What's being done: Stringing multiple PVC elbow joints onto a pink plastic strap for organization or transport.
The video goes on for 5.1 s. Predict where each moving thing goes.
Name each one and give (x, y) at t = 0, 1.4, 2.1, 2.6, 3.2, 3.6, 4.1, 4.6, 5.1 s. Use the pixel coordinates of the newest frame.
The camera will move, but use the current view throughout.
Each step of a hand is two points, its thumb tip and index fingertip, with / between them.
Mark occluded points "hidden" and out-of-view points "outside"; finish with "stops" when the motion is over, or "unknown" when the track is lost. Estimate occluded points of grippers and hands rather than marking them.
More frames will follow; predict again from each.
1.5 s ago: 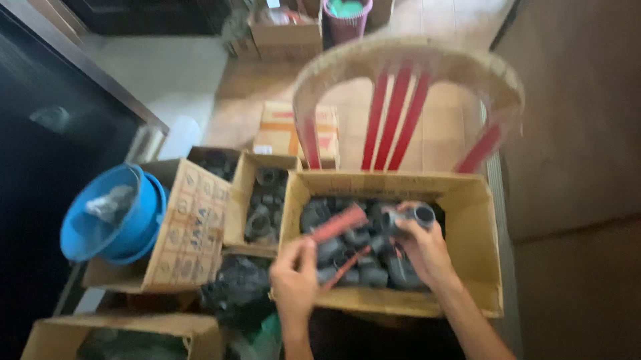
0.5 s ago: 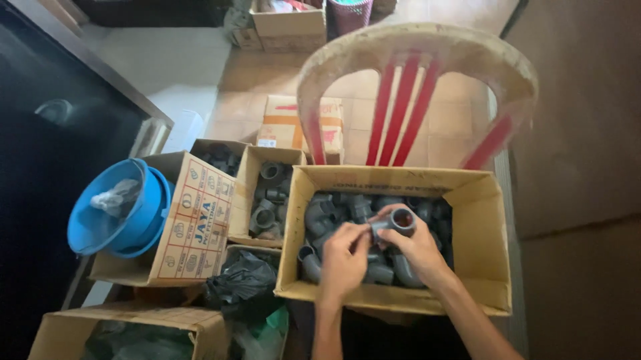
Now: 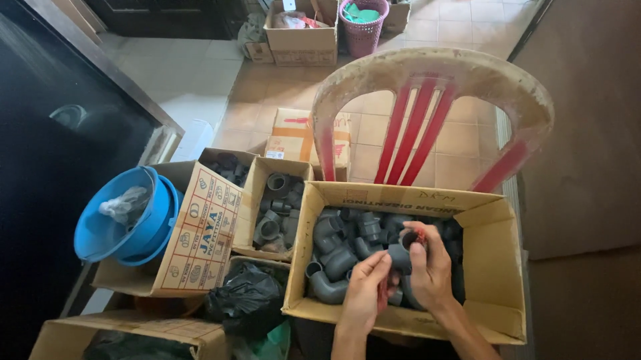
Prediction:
pink plastic strap: (383, 290) (377, 256) (356, 260) (349, 265) (342, 254) (354, 216) (371, 196) (330, 221) (375, 224)
grey PVC elbow joint: (402, 254) (382, 264) hidden hidden (380, 293) stops
grey PVC elbow joint: hidden hidden hidden hidden hidden hidden hidden (370, 215) (411, 208)
left hand: (389, 257)/(399, 257) (388, 256)/(392, 254) (325, 258)/(335, 268) (333, 252)/(348, 237) (352, 266)/(352, 237) (367, 266)/(366, 237) (349, 251)/(349, 233) (339, 247)/(344, 233) (345, 254)/(354, 255)
right hand: (418, 243)/(408, 227) (389, 254)/(394, 250) (381, 270)/(385, 263) (374, 299)/(379, 278) (348, 241)/(347, 212) (346, 245)/(341, 227) (341, 240)/(339, 222) (377, 204)/(378, 202) (413, 197)/(415, 198)

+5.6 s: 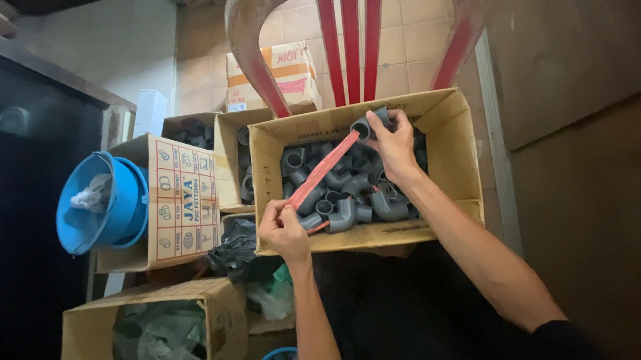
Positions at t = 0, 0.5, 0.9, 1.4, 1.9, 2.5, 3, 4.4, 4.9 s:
pink plastic strap: (322, 171) (325, 167) (321, 181) (344, 171) (346, 164) (343, 136) (349, 203) (337, 152) (326, 136)
grey PVC elbow joint: (373, 123) (361, 129) (348, 139) (355, 133) (358, 134) (344, 148) (335, 162) (363, 167) (382, 176)
left hand: (288, 209)/(297, 210) (314, 189)/(315, 184) (335, 190)/(324, 164) (346, 195)/(348, 186) (348, 176)/(341, 169) (345, 168)/(333, 168) (348, 151)/(341, 137) (356, 145)/(358, 151) (312, 145)/(290, 132)
right hand: (369, 110)/(376, 117) (350, 129)/(366, 123) (339, 143)/(362, 117) (343, 137)/(354, 111) (343, 134)/(349, 118) (331, 148)/(331, 127) (340, 140)/(320, 122) (349, 174)/(363, 170) (372, 145)/(375, 161)

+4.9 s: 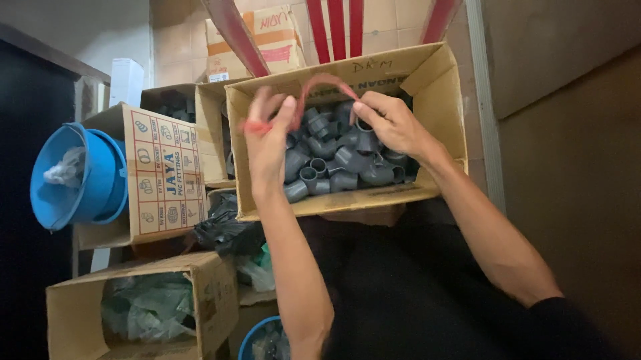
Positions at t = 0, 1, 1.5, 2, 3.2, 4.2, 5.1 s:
pink plastic strap: (306, 92) (232, 111) (222, 98) (271, 90) (329, 116) (350, 65) (305, 43)
grey PVC elbow joint: (366, 135) (311, 185) (311, 185) (311, 185) (311, 185) hidden hidden
grey PVC elbow joint: hidden hidden (274, 131) (316, 112) (372, 88) (336, 104) (346, 87)
left hand: (290, 101)/(268, 90) (258, 157)/(265, 152) (249, 153)/(254, 145) (270, 150)/(272, 144) (301, 157)/(302, 145) (339, 134)/(333, 122) (318, 59)/(310, 43)
right hand: (354, 102)/(358, 120) (304, 185)/(304, 166) (277, 143)/(281, 139) (314, 99)/(320, 108) (374, 74)/(382, 85) (339, 93)/(345, 67) (327, 73)/(321, 54)

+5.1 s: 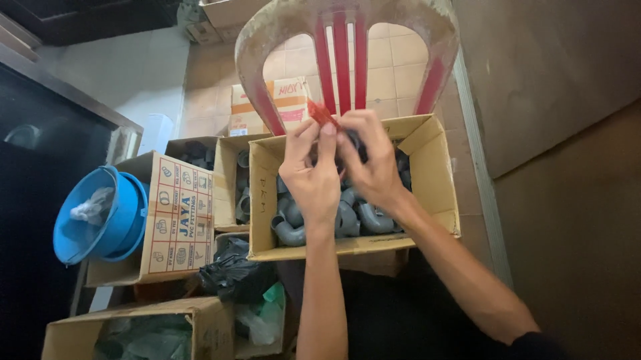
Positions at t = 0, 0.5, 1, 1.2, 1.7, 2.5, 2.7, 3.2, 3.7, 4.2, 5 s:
pink plastic strap: (322, 115) (282, 121) (256, 138) (267, 157) (269, 144) (214, 142) (242, 145) (267, 159) (273, 164) stops
grey PVC elbow joint: (352, 147) (353, 196) (380, 184) (376, 184) (347, 194) (339, 183) (345, 192) (327, 221) stops
left hand: (331, 126)/(326, 115) (292, 132)/(303, 106) (250, 144)/(258, 126) (257, 158)/(263, 131) (326, 168)/(340, 167) (282, 161)/(294, 152) (296, 172)/(308, 167) (291, 193)/(303, 186) (288, 193)/(306, 198) (290, 193)/(307, 194) (287, 196)/(302, 191)
right hand: (338, 136)/(333, 122) (338, 184)/(332, 180) (360, 173)/(360, 177) (360, 172)/(358, 183) (333, 194)/(346, 193) (348, 207)/(363, 198) (353, 213)/(380, 205) (333, 239)/(351, 222) (317, 190)/(314, 173) (315, 201)/(310, 194) (312, 199)/(306, 197)

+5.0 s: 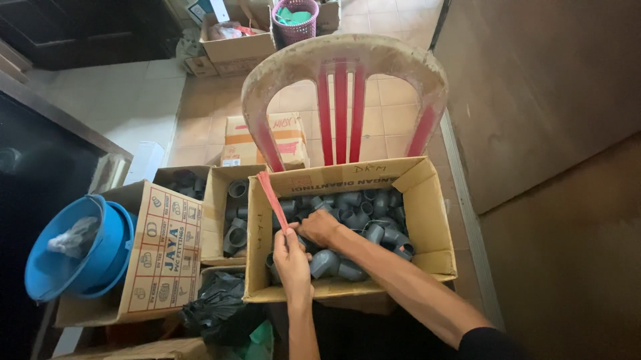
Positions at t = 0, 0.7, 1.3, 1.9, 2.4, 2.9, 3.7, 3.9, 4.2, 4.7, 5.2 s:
pink plastic strap: (273, 202) (289, 200) (319, 205) (330, 211) (321, 211) (319, 212) (317, 219) (351, 183) (348, 192) (362, 187) (368, 181)
grey PVC elbow joint: hidden (316, 202) (343, 171) (341, 177) (344, 175) (335, 181) (326, 191) (322, 197) (314, 202) (328, 211) (334, 227)
left hand: (286, 231)/(301, 226) (293, 233)/(308, 229) (306, 236)/(313, 232) (315, 235)/(321, 222) (306, 237)/(309, 225) (313, 222)/(315, 213) (327, 215)/(322, 203) (341, 219)/(341, 217) (316, 201)/(335, 226) (325, 213)/(327, 226) (347, 234)/(329, 214)
right hand: (306, 232)/(300, 230) (322, 206)/(326, 195) (356, 169)/(355, 174) (351, 171)/(351, 177) (357, 169)/(355, 176) (347, 174)/(346, 179) (335, 185)/(339, 189) (331, 189)/(335, 192) (325, 190)/(319, 189) (353, 176)/(326, 187) (356, 167)/(331, 198)

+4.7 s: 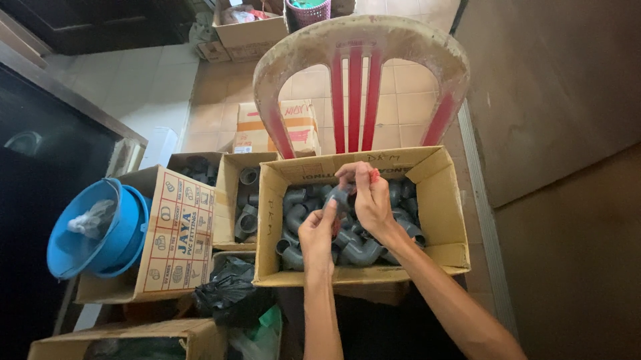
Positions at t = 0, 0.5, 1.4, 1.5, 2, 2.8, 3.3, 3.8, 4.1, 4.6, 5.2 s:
pink plastic strap: (373, 177) (379, 171) (277, 191) (272, 195) (252, 212) (264, 201) (293, 196) (319, 202) (319, 194) (319, 179) (319, 172)
grey PVC elbow joint: (338, 200) (343, 216) (332, 225) (329, 226) (316, 254) (316, 254) (316, 254) hidden hidden hidden hidden
grey PVC elbow joint: hidden hidden hidden hidden hidden (292, 200) (318, 172) (331, 175) (324, 183) (315, 192) (328, 196)
left hand: (334, 202)/(336, 216) (356, 224)/(338, 203) (312, 208)/(324, 206) (304, 209)/(317, 207) (275, 227)/(286, 221) (276, 224)/(288, 217) (290, 224)/(299, 223) (316, 212)/(322, 210) (321, 206)/(326, 193) (326, 207)/(326, 215) (330, 211)/(315, 207)
right hand: (364, 165)/(336, 176) (367, 156)/(340, 187) (314, 236)/(305, 200) (312, 234)/(305, 208) (307, 228)/(300, 213) (297, 218)/(284, 215) (327, 155)/(308, 163) (344, 163)/(325, 162) (336, 168)/(315, 171) (323, 173)/(311, 169) (327, 169)/(316, 175)

